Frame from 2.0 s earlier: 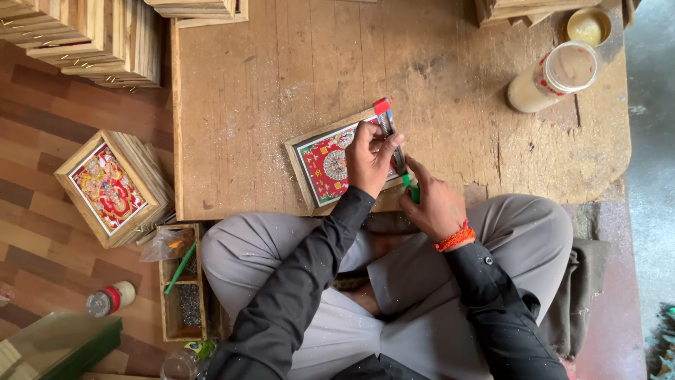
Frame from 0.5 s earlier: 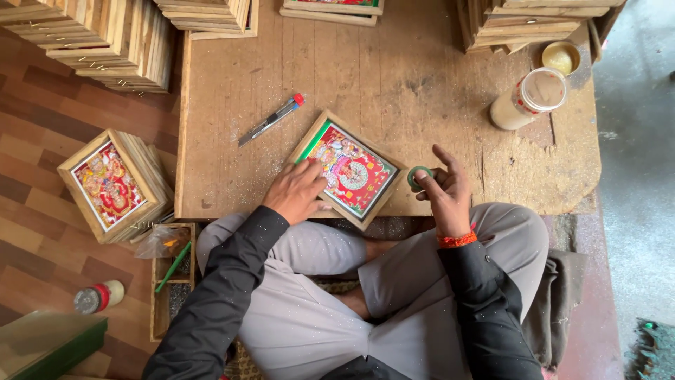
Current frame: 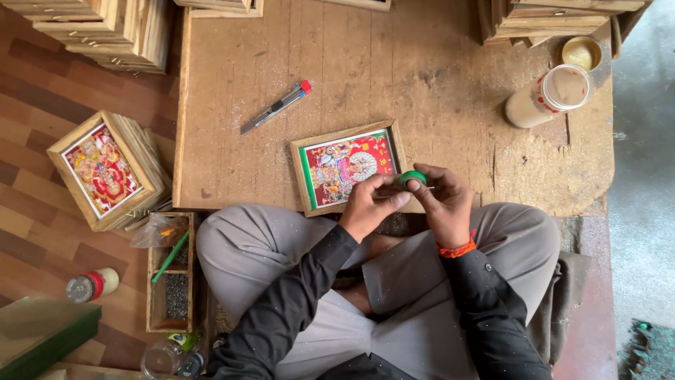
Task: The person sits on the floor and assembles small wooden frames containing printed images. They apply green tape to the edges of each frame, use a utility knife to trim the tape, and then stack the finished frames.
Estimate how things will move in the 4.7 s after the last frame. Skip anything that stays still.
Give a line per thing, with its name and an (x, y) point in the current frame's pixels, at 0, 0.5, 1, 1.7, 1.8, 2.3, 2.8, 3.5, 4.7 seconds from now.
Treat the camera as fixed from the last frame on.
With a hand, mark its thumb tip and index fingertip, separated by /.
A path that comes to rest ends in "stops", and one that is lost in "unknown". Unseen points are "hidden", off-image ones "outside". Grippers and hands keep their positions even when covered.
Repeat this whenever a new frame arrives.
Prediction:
utility knife with red cap: (277, 107) (277, 107) (277, 107) (277, 107) (277, 107) (277, 107) (277, 107) (280, 114) (385, 147)
green tape roll: (412, 180) (418, 190) (411, 217) (407, 210) (406, 209) (409, 212) (411, 207) (410, 210) (415, 213)
left hand: (406, 198)/(402, 182) (397, 172)/(394, 173) (386, 135)/(381, 135) (384, 128)/(379, 125) (379, 136)/(382, 134) (375, 150)/(395, 159) (371, 156)/(392, 155) (285, 116)/(281, 103) (394, 154)/(380, 148)
right hand: (413, 183)/(417, 166) (414, 191)/(420, 183) (406, 214)/(406, 193) (403, 216)/(401, 184) (401, 212)/(402, 182) (401, 214)/(409, 173) (404, 206)/(408, 172) (405, 212)/(407, 173) (407, 217)/(409, 173)

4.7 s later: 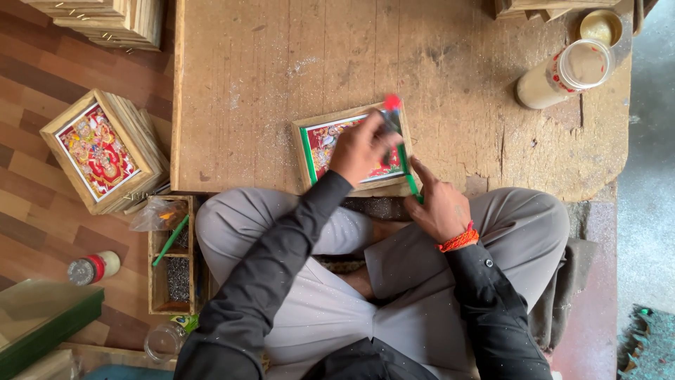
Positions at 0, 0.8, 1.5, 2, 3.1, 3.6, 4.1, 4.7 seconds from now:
utility knife with red cap: (389, 129) (258, 114) stops
green tape roll: (420, 197) (442, 181) (432, 184) (421, 184) (460, 168) (420, 181) stops
wooden frame with red print and white halo: (352, 149) (354, 137) outside stops
wooden frame with red and gold deity print: (96, 151) (96, 151) (96, 151) (97, 146) (356, 148) stops
left hand: (398, 136)/(384, 130) (348, 180)/(358, 165) (205, 114)/(187, 99) (149, 149)/(126, 143) (334, 197)/(339, 184) (404, 157)/(399, 158) (388, 105)/(382, 108) (387, 104)/(374, 96)
right hand: (411, 201)/(414, 156) (438, 176)/(459, 133) (423, 177)/(437, 138) (412, 179)/(426, 140) (461, 162)/(510, 132) (412, 181)/(444, 135) (416, 184)/(413, 162) (413, 182)/(410, 160)

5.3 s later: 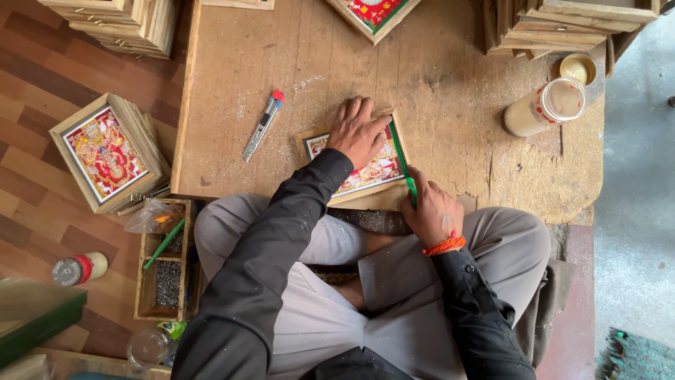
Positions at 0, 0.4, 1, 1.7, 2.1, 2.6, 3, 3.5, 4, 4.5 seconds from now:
utility knife with red cap: (263, 126) (263, 126) (263, 126) (375, 123) (402, 145) (305, 91) (282, 99) stops
green tape roll: (413, 196) (414, 194) (417, 194) (416, 192) (416, 195) (415, 197) (415, 196) (436, 179) (436, 174) (417, 192)
wooden frame with red and gold deity print: (353, 158) (353, 158) (353, 158) (353, 158) (353, 158) (353, 158) (353, 158) (352, 141) (358, 158) (359, 166)
left hand: (379, 134)/(384, 118) (386, 171)/(409, 174) (324, 119)/(323, 93) (382, 124)/(369, 112) (410, 147)/(397, 134) (316, 92)/(309, 80) (379, 170)/(397, 171) (368, 124)/(394, 113) (310, 161)/(311, 133) (403, 173)/(397, 173)
right hand: (405, 198)/(410, 166) (400, 200)/(408, 168) (405, 196)/(408, 166) (408, 195)/(410, 165) (408, 196)/(410, 164) (407, 198)/(410, 161) (408, 201)/(410, 162) (435, 177)/(459, 146) (436, 171)/(468, 143) (411, 192)/(432, 158)

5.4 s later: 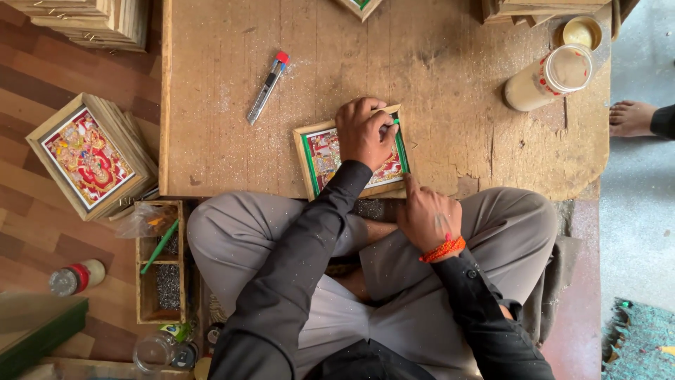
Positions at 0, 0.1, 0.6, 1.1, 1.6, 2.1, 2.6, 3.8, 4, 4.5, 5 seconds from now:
utility knife with red cap: (268, 88) (268, 88) (268, 88) (268, 88) (269, 88) (345, 89) (402, 128) (264, 94) (256, 100) stops
left hand: (394, 126)/(386, 127) (393, 125)/(384, 122) (372, 126)/(387, 117) (390, 171)/(405, 175) (278, 91)/(264, 63) (351, 97)/(339, 76) (408, 128)/(391, 115) (269, 89)/(262, 80) (285, 106)/(286, 97) (372, 163)/(394, 164) (363, 160)/(400, 162)
right hand: (405, 204)/(409, 171) (405, 203)/(409, 172) (409, 197)/(415, 158) (409, 201)/(416, 155) (409, 199)/(416, 155) (410, 201)/(416, 156) (410, 201)/(415, 155) (405, 201)/(415, 159) (406, 197)/(417, 152) (407, 200)/(414, 154) (415, 188)/(416, 177)

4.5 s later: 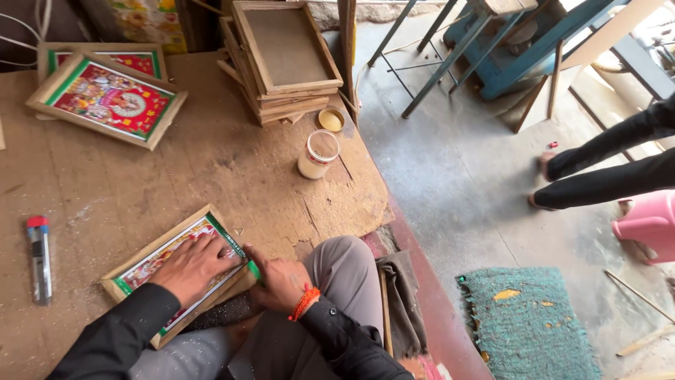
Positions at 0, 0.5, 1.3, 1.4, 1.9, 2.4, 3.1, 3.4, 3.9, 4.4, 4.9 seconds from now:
green tape roll: (255, 272) (256, 276) (272, 256) (269, 260) (261, 266) (256, 269) (273, 254) (281, 250) (271, 248) (264, 256) (260, 268)
wooden frame with red and gold deity print: (181, 275) (180, 275) (124, 142) (85, 103) (90, 87) stops
wooden frame with red and gold deity print: outside outside outside outside outside outside (196, 194) (181, 211) (185, 265) stops
left hand: (212, 268)/(236, 259) (205, 268)/(244, 254) (158, 190)/(172, 167) (143, 166)/(140, 138) (157, 108)/(129, 85) outside (115, 234)/(124, 237) (123, 256)/(122, 244) (246, 295)/(235, 280) (249, 268)/(250, 257) (253, 279)/(254, 260)
right hand: (255, 288)/(244, 244) (252, 274)/(248, 265) (266, 252)/(269, 239) (262, 255)/(263, 241) (254, 265)/(253, 249) (250, 267)/(250, 251) (267, 249)/(267, 235) (279, 241)/(280, 226) (275, 245)/(269, 226) (265, 261)/(269, 246) (258, 273)/(268, 269)

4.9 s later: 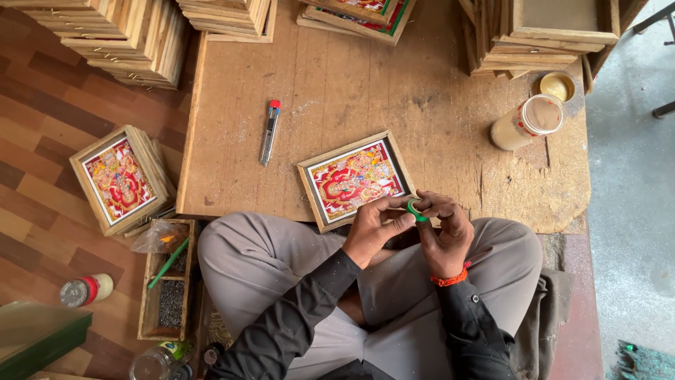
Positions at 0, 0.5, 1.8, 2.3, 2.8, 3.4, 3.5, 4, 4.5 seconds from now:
utility knife with red cap: (270, 133) (270, 133) (270, 133) (270, 133) (270, 133) (270, 133) (270, 133) (270, 121) (363, 130)
left hand: (409, 217)/(415, 202) (411, 216)/(408, 204) (385, 138)/(381, 140) (381, 142)/(382, 138) (375, 168)/(393, 162) (367, 152)/(382, 142) (373, 151)/(381, 140) (280, 120)/(263, 106) (374, 130)/(361, 121)
right hand: (415, 215)/(426, 215) (415, 216)/(429, 213) (415, 212)/(406, 190) (410, 211)/(414, 177) stops

